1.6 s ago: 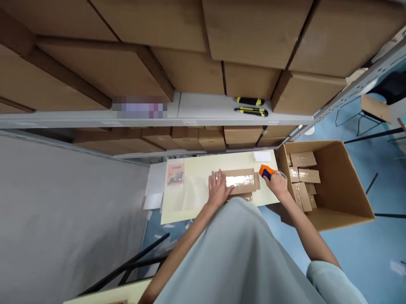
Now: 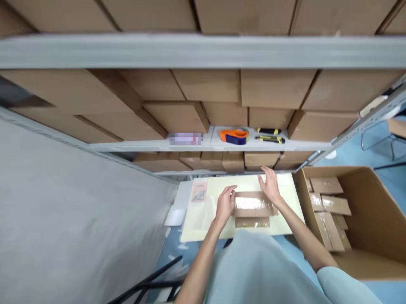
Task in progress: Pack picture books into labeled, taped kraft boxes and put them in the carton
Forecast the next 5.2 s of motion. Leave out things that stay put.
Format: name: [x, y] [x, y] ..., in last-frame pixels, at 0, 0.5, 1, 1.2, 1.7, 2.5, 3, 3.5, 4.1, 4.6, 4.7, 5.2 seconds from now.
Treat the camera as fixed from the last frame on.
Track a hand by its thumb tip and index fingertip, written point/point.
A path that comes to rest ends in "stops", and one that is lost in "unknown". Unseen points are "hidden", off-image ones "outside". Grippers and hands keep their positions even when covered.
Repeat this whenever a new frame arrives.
left hand: [233, 194]/[239, 187] [272, 214]/[275, 203] [273, 216]/[276, 204] [264, 208]/[257, 196] [252, 202]/[236, 197] [232, 207]/[227, 196] [232, 208]/[228, 197] [240, 202]/[237, 197] [235, 215]/[235, 210] [235, 196]/[235, 196] [234, 195]/[234, 195] [225, 205]/[224, 204]
right hand: [261, 176]/[261, 169] [283, 212]/[280, 204] [277, 200]/[273, 195] [276, 200]/[276, 196] [266, 199]/[276, 193] [265, 199]/[271, 193] [265, 200]/[271, 193] [270, 201]/[276, 191] [269, 211]/[269, 206] [267, 196]/[268, 194] [268, 197]/[269, 195] [275, 206]/[275, 203]

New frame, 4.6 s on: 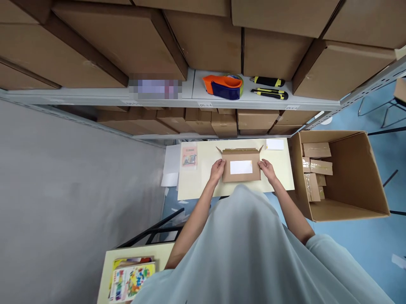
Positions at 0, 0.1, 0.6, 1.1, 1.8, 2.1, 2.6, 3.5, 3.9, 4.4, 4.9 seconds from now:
small pink picture book: [189, 156] [189, 156] [189, 156] [189, 156] [189, 156] [189, 156] [189, 156] [188, 157] [177, 155] [222, 170] [241, 170]
translucent white wrapping sheet: [176, 158] [176, 158] [176, 158] [176, 158] [176, 158] [176, 158] [176, 158] [174, 159] [175, 158] [210, 167] [239, 170]
left hand: [224, 160]/[224, 160] [223, 159]/[223, 159] [214, 168]/[212, 167] [223, 168]/[222, 166] [224, 179]/[220, 162] [230, 185]/[219, 164] [225, 183]/[213, 166] [191, 167]/[187, 160] [168, 160]/[169, 158] [206, 167]/[207, 168] [241, 189]/[246, 183]
right hand: [258, 160]/[259, 158] [259, 161]/[260, 159] [266, 170]/[266, 167] [263, 167]/[262, 166] [259, 156]/[259, 161] [257, 155]/[260, 160] [258, 153]/[267, 151] [186, 157]/[189, 158] [179, 157]/[180, 156] [223, 170]/[227, 168] [241, 174]/[241, 173]

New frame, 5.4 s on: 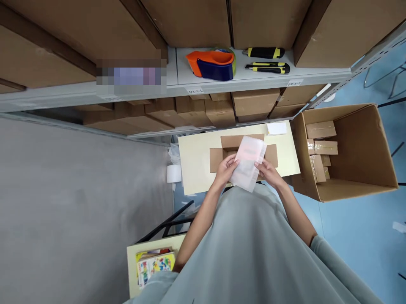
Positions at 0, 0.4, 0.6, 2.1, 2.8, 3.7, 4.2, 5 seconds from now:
small kraft box with white label: [236, 154] [242, 158] [244, 158] [243, 157] [243, 152] [243, 157] [243, 156] [245, 153]
small pink picture book: [248, 162] [249, 148] [241, 154] [243, 154] [243, 154] hidden hidden hidden
translucent white wrapping sheet: [248, 163] [249, 148] [241, 154] [243, 154] [243, 154] hidden hidden hidden
left hand: [239, 160]/[239, 155] [227, 160]/[224, 154] [216, 164]/[210, 158] [239, 182]/[232, 162] [227, 161]/[216, 138] [226, 157]/[227, 155] [226, 155]/[223, 153] [226, 152]/[224, 149]
right hand: [255, 163]/[249, 158] [254, 149]/[253, 150] [248, 151]/[244, 152] [255, 182]/[254, 160] [254, 157]/[265, 134] [261, 153]/[260, 153] [259, 151]/[261, 150] [263, 148]/[262, 143]

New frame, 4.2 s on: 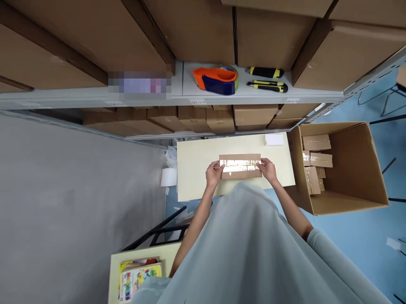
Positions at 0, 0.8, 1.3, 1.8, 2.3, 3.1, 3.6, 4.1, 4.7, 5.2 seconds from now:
orange and blue tape dispenser: [216, 80] [216, 80] [216, 80] [212, 80] [230, 128] [250, 168] [244, 175] [242, 177] stops
left hand: [224, 164]/[220, 162] [223, 161]/[222, 158] [216, 111]/[214, 99] [215, 104]/[218, 91] [233, 141]/[233, 136] [230, 165]/[233, 159] [230, 170]/[233, 167] [227, 171]/[231, 170] [222, 170]/[225, 171] [219, 169]/[223, 170]
right hand: [256, 162]/[259, 160] [260, 159]/[260, 154] [232, 105]/[227, 95] [219, 89]/[217, 82] [233, 138]/[233, 137] [244, 176]/[247, 172] [239, 185]/[242, 174] [240, 188]/[241, 176] [237, 187]/[240, 178] [238, 186]/[245, 181]

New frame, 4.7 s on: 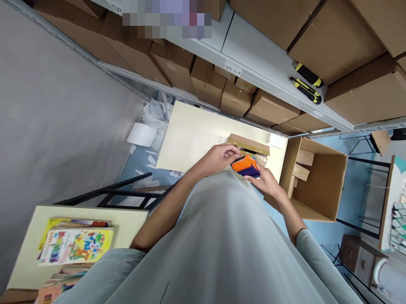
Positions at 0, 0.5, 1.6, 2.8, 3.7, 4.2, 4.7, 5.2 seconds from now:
orange and blue tape dispenser: [246, 167] [248, 168] [261, 151] [259, 153] [278, 158] [283, 163] [285, 166] [280, 166]
left hand: [241, 156]/[241, 157] [232, 153]/[233, 155] [219, 142]/[218, 144] [230, 146]/[230, 142] [244, 162]/[237, 139] [246, 163]/[236, 139] [247, 163]/[238, 139] [249, 166]/[239, 140]
right hand: [243, 176]/[245, 168] [247, 176]/[250, 173] [261, 158]/[269, 162] [256, 161]/[265, 162] [277, 164]/[281, 166] [283, 169]/[285, 170] [288, 173]/[287, 173] [277, 174]/[281, 173]

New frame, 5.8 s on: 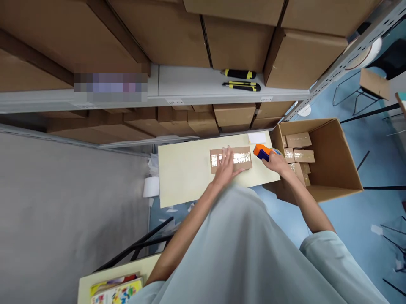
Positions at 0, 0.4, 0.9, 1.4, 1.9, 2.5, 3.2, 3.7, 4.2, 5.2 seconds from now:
orange and blue tape dispenser: [265, 154] [239, 131] [181, 77] [187, 79] stops
small kraft box with white label: [231, 160] [228, 162] [228, 162] [228, 162] [230, 157] [231, 157] [231, 159] [230, 159] [226, 167] [227, 162]
left hand: [244, 168]/[234, 149] [237, 158]/[238, 138] [195, 106]/[190, 84] [197, 127]/[190, 112] [234, 166]/[230, 153] [245, 171]/[242, 155] [222, 159]/[215, 155] [213, 163]/[210, 158] [208, 162]/[207, 159] [230, 148]/[227, 142]
right hand: [262, 159]/[267, 156] [242, 145]/[237, 138] [192, 89]/[186, 82] [207, 97]/[201, 78] [242, 156]/[246, 145] [245, 149]/[247, 144] unknown

